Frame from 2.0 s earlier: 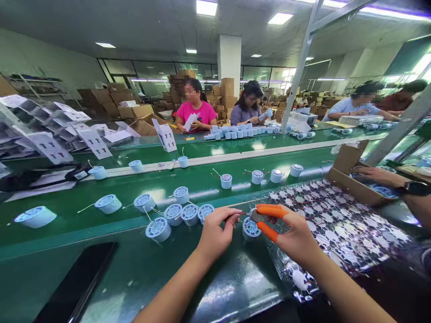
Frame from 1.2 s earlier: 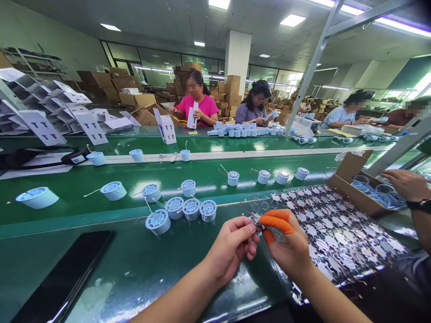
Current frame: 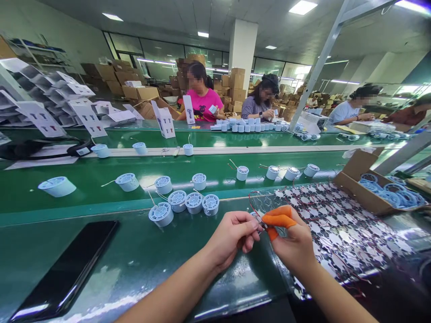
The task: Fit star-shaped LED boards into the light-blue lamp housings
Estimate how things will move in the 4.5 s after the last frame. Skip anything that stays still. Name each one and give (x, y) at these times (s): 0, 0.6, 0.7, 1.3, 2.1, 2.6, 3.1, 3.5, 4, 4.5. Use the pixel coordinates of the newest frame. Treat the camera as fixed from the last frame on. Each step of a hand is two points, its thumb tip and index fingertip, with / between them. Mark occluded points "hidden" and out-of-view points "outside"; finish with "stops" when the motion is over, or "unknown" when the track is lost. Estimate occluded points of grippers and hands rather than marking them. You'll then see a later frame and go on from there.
star-shaped LED board: (262, 221) (261, 221) (262, 221) (260, 221) (261, 221) (263, 219) (272, 210) (269, 217) (261, 219) (261, 223)
left hand: (262, 224)/(261, 232) (263, 220)/(261, 232) (263, 222)/(261, 231) (259, 220)/(259, 232) (261, 222)/(260, 232) (254, 216)/(255, 226) (248, 213)/(252, 217) (249, 215)/(257, 216) (245, 222)/(250, 217) (241, 230)/(244, 212)
right hand: (270, 221)/(264, 222) (270, 222)/(264, 223) (269, 222)/(265, 222) (269, 223)/(264, 224) (270, 223)/(264, 224) (267, 222)/(269, 222) (270, 214)/(268, 201) (267, 226)/(263, 211) (264, 227)/(259, 221) (260, 231)/(256, 226)

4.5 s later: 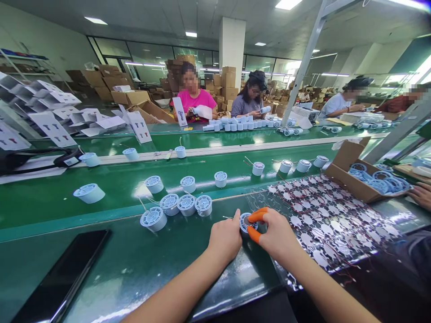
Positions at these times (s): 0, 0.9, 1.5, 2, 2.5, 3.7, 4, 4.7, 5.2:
light-blue lamp housing: (248, 224) (275, 211) (257, 170) (268, 169) stops
light-blue lamp housing: (221, 179) (221, 179) (228, 194) (233, 203) (242, 223) (245, 224) stops
star-shaped LED board: (249, 220) hidden (260, 167) (269, 166) stops
star-shaped LED board: hidden hidden hidden (286, 181) (258, 197) (253, 209) (252, 209) (251, 208) (251, 220)
left hand: (235, 229)/(238, 210) (246, 226)/(238, 199) (246, 179)/(245, 167) (239, 209)/(230, 201) (234, 208)/(232, 219) (229, 221)/(234, 223) (224, 218)/(227, 220) (237, 211)/(242, 206) (248, 218)/(250, 220)
right hand: (253, 227)/(249, 223) (244, 227)/(251, 203) (268, 189)/(270, 190) (285, 183)/(284, 179) (254, 204)/(258, 192) (256, 218)/(253, 212) (256, 218)/(252, 213) (255, 217)/(249, 205) (252, 218)/(242, 211)

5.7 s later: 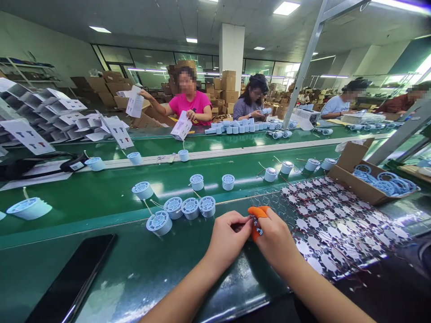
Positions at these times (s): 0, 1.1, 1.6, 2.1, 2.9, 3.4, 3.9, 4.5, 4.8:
star-shaped LED board: (257, 224) (258, 225) (257, 224) (256, 224) (256, 212) (258, 220) (255, 223) (258, 221) (260, 220)
left hand: (254, 221)/(254, 229) (255, 222)/(254, 230) (254, 220)/(254, 227) (254, 220)/(253, 225) (238, 210)/(241, 208) (243, 220)/(252, 219) (242, 218)/(249, 215) (241, 219)/(253, 214) (244, 222)/(256, 216)
right hand: (256, 222)/(248, 217) (258, 223)/(249, 215) (257, 222)/(248, 213) (256, 221)/(248, 213) (258, 220)/(257, 208) (262, 229)/(257, 214) (261, 230)/(257, 226) (266, 228)/(261, 221) (267, 228)/(262, 221)

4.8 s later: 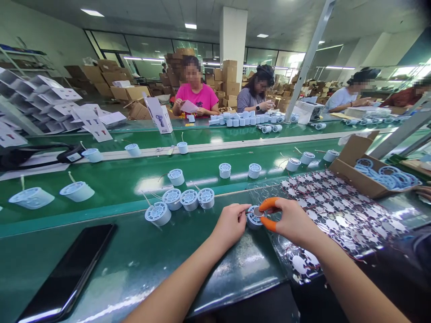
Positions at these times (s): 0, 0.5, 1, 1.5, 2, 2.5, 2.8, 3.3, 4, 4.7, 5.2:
light-blue lamp housing: (255, 216) (256, 217) (263, 213) (247, 179) (238, 174) (229, 169) stops
light-blue lamp housing: (225, 170) (225, 170) (225, 170) (225, 170) (235, 169) (227, 183) (221, 196) stops
light-blue lamp housing: (255, 170) (255, 170) (255, 170) (255, 170) (255, 170) (255, 170) (266, 168) (242, 215) (246, 221) (244, 220) (246, 224)
star-shaped LED board: (259, 212) (257, 215) (261, 220) (244, 178) (237, 171) (229, 165) stops
star-shaped LED board: hidden hidden hidden hidden hidden (309, 200) (313, 184) (255, 205) (256, 208) (247, 216) (250, 215)
left hand: (243, 214)/(255, 208) (245, 221)/(256, 216) (260, 224)/(262, 204) (244, 188)/(244, 173) (247, 166)/(240, 161) (268, 181)/(266, 165) (279, 172)/(275, 170) (244, 221)/(243, 222) (231, 213)/(241, 201) (237, 220)/(243, 217) (235, 212)/(238, 211)
right hand: (266, 220)/(261, 213) (260, 220)/(257, 217) (260, 225)/(261, 187) (276, 204)/(271, 189) (293, 213)/(293, 209) (305, 206)/(296, 197) (310, 185)/(308, 179) (254, 212)/(255, 202) (256, 218)/(254, 203) (255, 223)/(246, 218) (257, 223)/(251, 218)

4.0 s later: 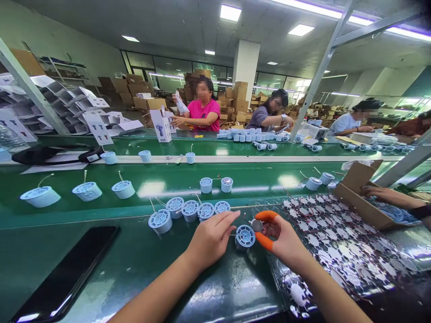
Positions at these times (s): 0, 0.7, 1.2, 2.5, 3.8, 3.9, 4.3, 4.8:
light-blue lamp housing: (245, 238) (244, 237) (245, 241) (253, 230) (213, 182) stops
light-blue lamp housing: (206, 185) (206, 185) (206, 185) (206, 185) (253, 188) (262, 216) (256, 248) (249, 252)
star-shaped LED board: (257, 225) (247, 233) (250, 232) (247, 238) (213, 179) stops
star-shaped LED board: hidden hidden hidden hidden (288, 233) (294, 231) (286, 227) (251, 234)
left hand: (231, 228)/(242, 217) (237, 236)/(243, 233) (235, 227)/(238, 227) (244, 241)/(243, 214) (253, 198)/(246, 189) (260, 224)/(256, 209) (252, 257)/(253, 230) (239, 237)/(251, 222)
right hand: (256, 236)/(255, 220) (255, 242)/(246, 235) (257, 241)/(251, 236) (245, 244)/(253, 215) (295, 231)/(288, 220) (288, 234)/(287, 223) (292, 236)/(285, 224) (250, 246)/(249, 222)

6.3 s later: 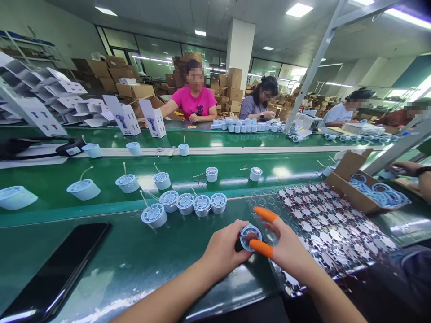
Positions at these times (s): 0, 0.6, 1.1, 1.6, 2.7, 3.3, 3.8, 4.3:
light-blue lamp housing: (250, 238) (245, 214) (189, 173) hidden (201, 173) stops
light-blue lamp housing: (162, 180) (162, 180) (162, 180) (198, 181) (247, 247) stops
star-shaped LED board: (251, 238) (240, 213) (187, 170) hidden (201, 170) stops
star-shaped LED board: hidden hidden hidden hidden (280, 231) (282, 227) (251, 224) (249, 224)
left hand: (250, 250)/(250, 230) (241, 221)/(239, 197) (189, 178)/(186, 167) (209, 189)/(199, 175) (240, 229)/(235, 241) (238, 229)/(236, 234) (249, 235)/(252, 231) (247, 234)/(251, 235)
right hand: (252, 243)/(252, 215) (268, 239)/(263, 223) (287, 284)/(276, 266) (291, 289)/(273, 261) (287, 231)/(283, 230) (284, 233)/(280, 223) (252, 236)/(255, 219) (249, 236)/(253, 220)

